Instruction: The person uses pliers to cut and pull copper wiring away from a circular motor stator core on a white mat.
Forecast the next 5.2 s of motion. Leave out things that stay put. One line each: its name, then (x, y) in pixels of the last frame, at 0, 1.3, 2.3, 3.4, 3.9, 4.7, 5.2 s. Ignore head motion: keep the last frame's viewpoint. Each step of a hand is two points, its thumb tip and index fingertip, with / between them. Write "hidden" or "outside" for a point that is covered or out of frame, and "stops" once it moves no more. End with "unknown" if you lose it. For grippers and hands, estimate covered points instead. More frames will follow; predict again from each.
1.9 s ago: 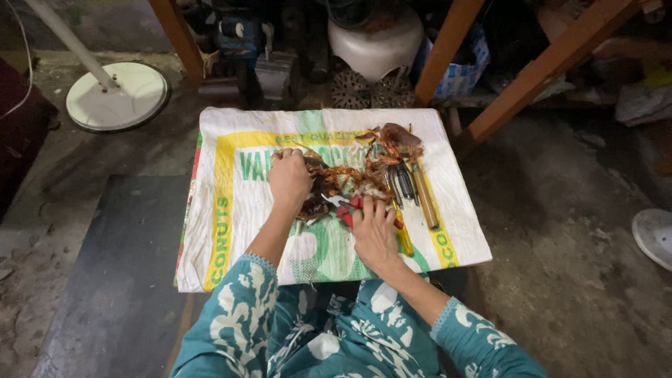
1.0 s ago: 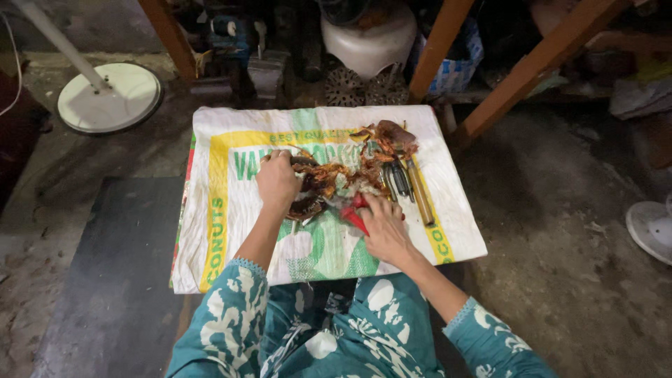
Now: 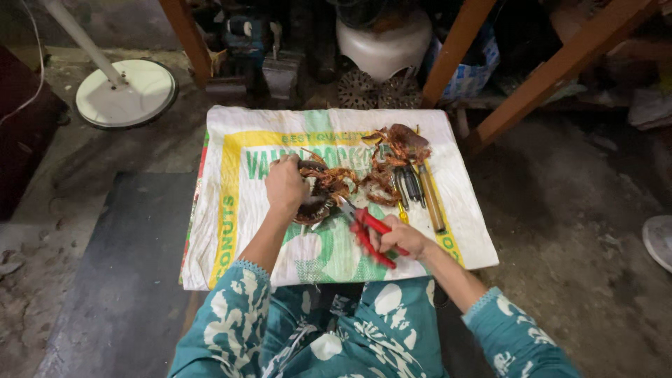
red-handled pliers: (366, 227) (352, 208) (362, 225) (363, 223) (341, 227) (425, 175) (378, 201)
right hand: (384, 248)/(379, 250) (365, 229)/(365, 211) (374, 248)/(368, 247) (363, 246)/(350, 235) (347, 225)/(331, 222) (423, 188)/(417, 183) (370, 215)/(368, 210)

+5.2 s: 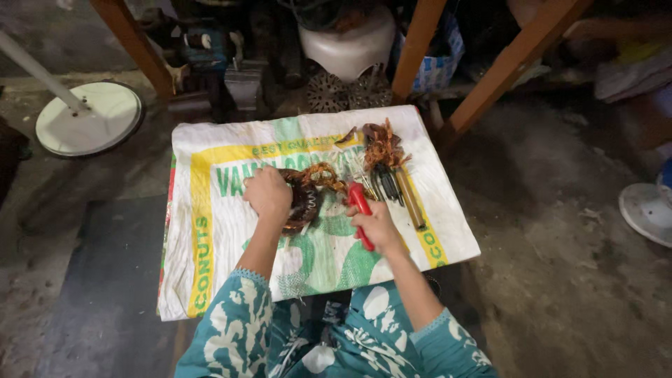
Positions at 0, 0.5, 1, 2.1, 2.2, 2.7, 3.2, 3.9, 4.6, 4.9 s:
red-handled pliers: (359, 205) (364, 202) (360, 198) (355, 201) (344, 198) (328, 200) (322, 203) (323, 201) (332, 198) (335, 199)
left hand: (276, 183)/(269, 177) (251, 187)/(245, 181) (262, 190)/(256, 186) (268, 190)/(257, 186) (267, 190)/(257, 186) (306, 209)/(284, 180) (305, 205)/(283, 183) (300, 199)/(271, 173) (299, 204)/(257, 196) (296, 204)/(254, 193)
right hand: (352, 220)/(351, 215) (354, 217)/(353, 214) (351, 213)/(352, 210) (342, 216)/(347, 210) (336, 221)/(343, 214) (326, 230)/(335, 214) (324, 231)/(332, 214) (317, 228)/(334, 215) (327, 224)/(340, 215) (329, 222)/(342, 213)

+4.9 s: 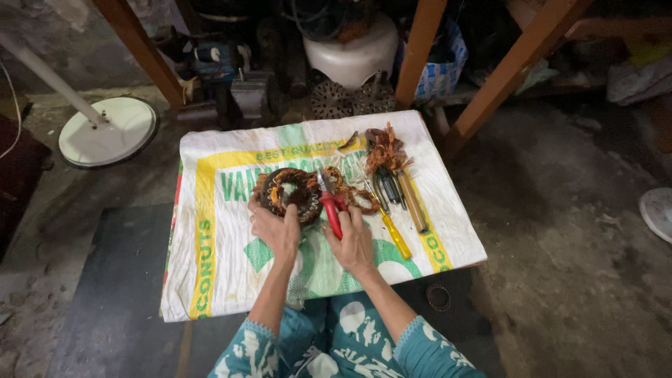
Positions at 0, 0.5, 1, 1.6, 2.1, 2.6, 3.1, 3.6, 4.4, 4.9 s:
red-handled pliers: (331, 205) (339, 206) (340, 202) (337, 209) (335, 209) (337, 207) (331, 199) (342, 190) (335, 204) (336, 209)
left hand: (293, 210)/(252, 200) (291, 189)/(270, 159) (298, 187)/(268, 161) (301, 170)/(273, 161) (304, 175)/(285, 162) (309, 177)/(287, 162) (308, 176)/(288, 163) (311, 180)/(294, 166) (312, 181)/(293, 168) (300, 178)/(283, 167)
right hand: (325, 228)/(338, 218) (329, 226)/(342, 220) (330, 225)/(343, 215) (341, 228)/(345, 215) (344, 232)/(345, 214) (346, 222)/(349, 207) (343, 210)/(348, 195) (342, 217)/(342, 199) (353, 216)/(349, 211) (348, 218)/(331, 211)

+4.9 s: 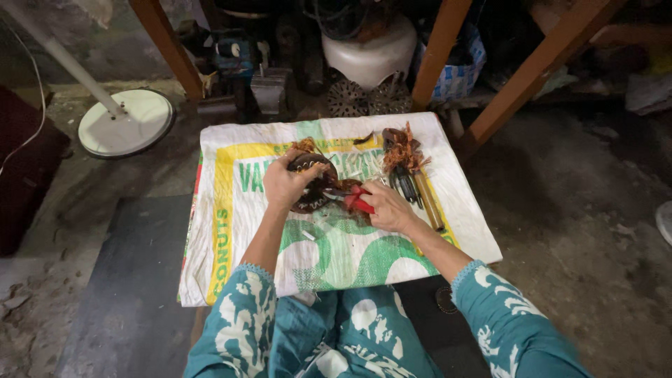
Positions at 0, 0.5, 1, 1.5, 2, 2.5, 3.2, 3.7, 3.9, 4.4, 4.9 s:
red-handled pliers: (356, 200) (361, 189) (358, 183) (359, 189) (362, 204) (378, 211) (367, 197) (355, 187) (355, 183) (356, 187) (355, 197)
left hand: (324, 166)/(307, 155) (332, 163)/(306, 152) (338, 169)/(313, 157) (340, 168)/(315, 156) (338, 172)/(318, 158) (333, 166)/(312, 156) (336, 163)/(311, 152) (337, 162)/(309, 152) (337, 162)/(307, 148) (340, 161)/(311, 152) (340, 168)/(316, 154)
right hand: (367, 208)/(351, 201) (376, 209)/(376, 191) (361, 204)/(365, 190) (360, 209)/(358, 202) (374, 218)/(375, 212) (396, 225)/(392, 219) (387, 216)/(386, 207) (357, 202)/(362, 184) (348, 199)/(355, 175) (337, 198)/(348, 177) (368, 212)/(362, 210)

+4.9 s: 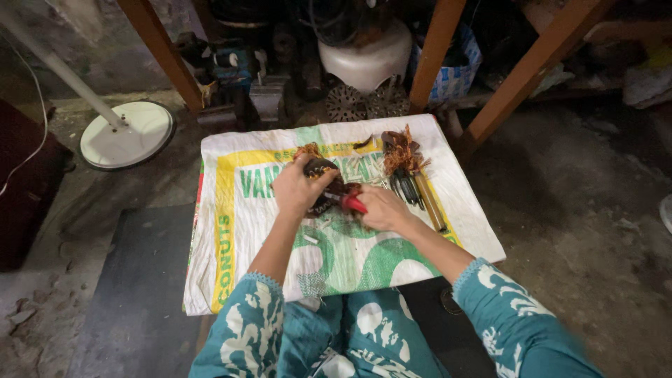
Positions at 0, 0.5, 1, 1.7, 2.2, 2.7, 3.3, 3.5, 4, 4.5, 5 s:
red-handled pliers: (353, 202) (380, 209) (378, 196) (355, 185) (360, 194) (351, 200) (347, 202) (348, 200) (355, 200) (355, 197) (380, 202)
left hand: (336, 173)/(313, 160) (327, 165)/(302, 153) (328, 164)/(301, 152) (335, 163)/(302, 149) (337, 166)/(308, 158) (342, 182)/(320, 160) (338, 185)/(321, 161) (339, 185)/(321, 161) (338, 179)/(318, 158) (335, 179)/(313, 158) (324, 172)/(299, 153)
right hand: (366, 216)/(361, 214) (396, 227)/(397, 218) (403, 222)/(399, 200) (349, 207)/(354, 188) (344, 208)/(354, 202) (364, 215)/(365, 209) (364, 216)/(362, 210) (363, 216)/(362, 213) (358, 211)/(362, 200) (355, 211)/(360, 202) (396, 216)/(396, 213)

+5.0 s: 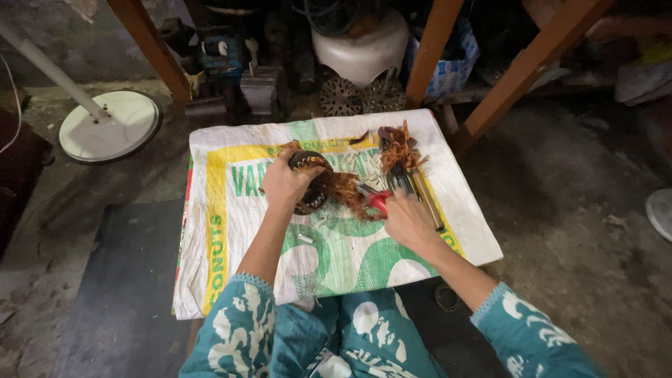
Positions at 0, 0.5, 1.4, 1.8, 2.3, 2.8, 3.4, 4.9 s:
red-handled pliers: (379, 201) (384, 185) (364, 186) (352, 196) (378, 210) (379, 215) (384, 207) (365, 195)
circular motor stator with copper windings: (308, 181) (305, 179) (306, 178) (313, 177) (321, 176) (310, 181) (311, 185) (317, 187)
left hand: (322, 170)/(297, 149) (323, 153)/(292, 149) (319, 148)/(300, 152) (324, 150)/(305, 149) (330, 155)/(312, 155) (313, 151)/(293, 147) (318, 158)/(301, 162) (333, 164)/(309, 163)
right hand: (396, 215)/(395, 212) (393, 213)/(396, 197) (367, 202)/(372, 195) (360, 220)/(365, 209) (389, 227)/(391, 224) (388, 230)/(391, 236) (399, 233)/(400, 226) (365, 215)/(368, 213)

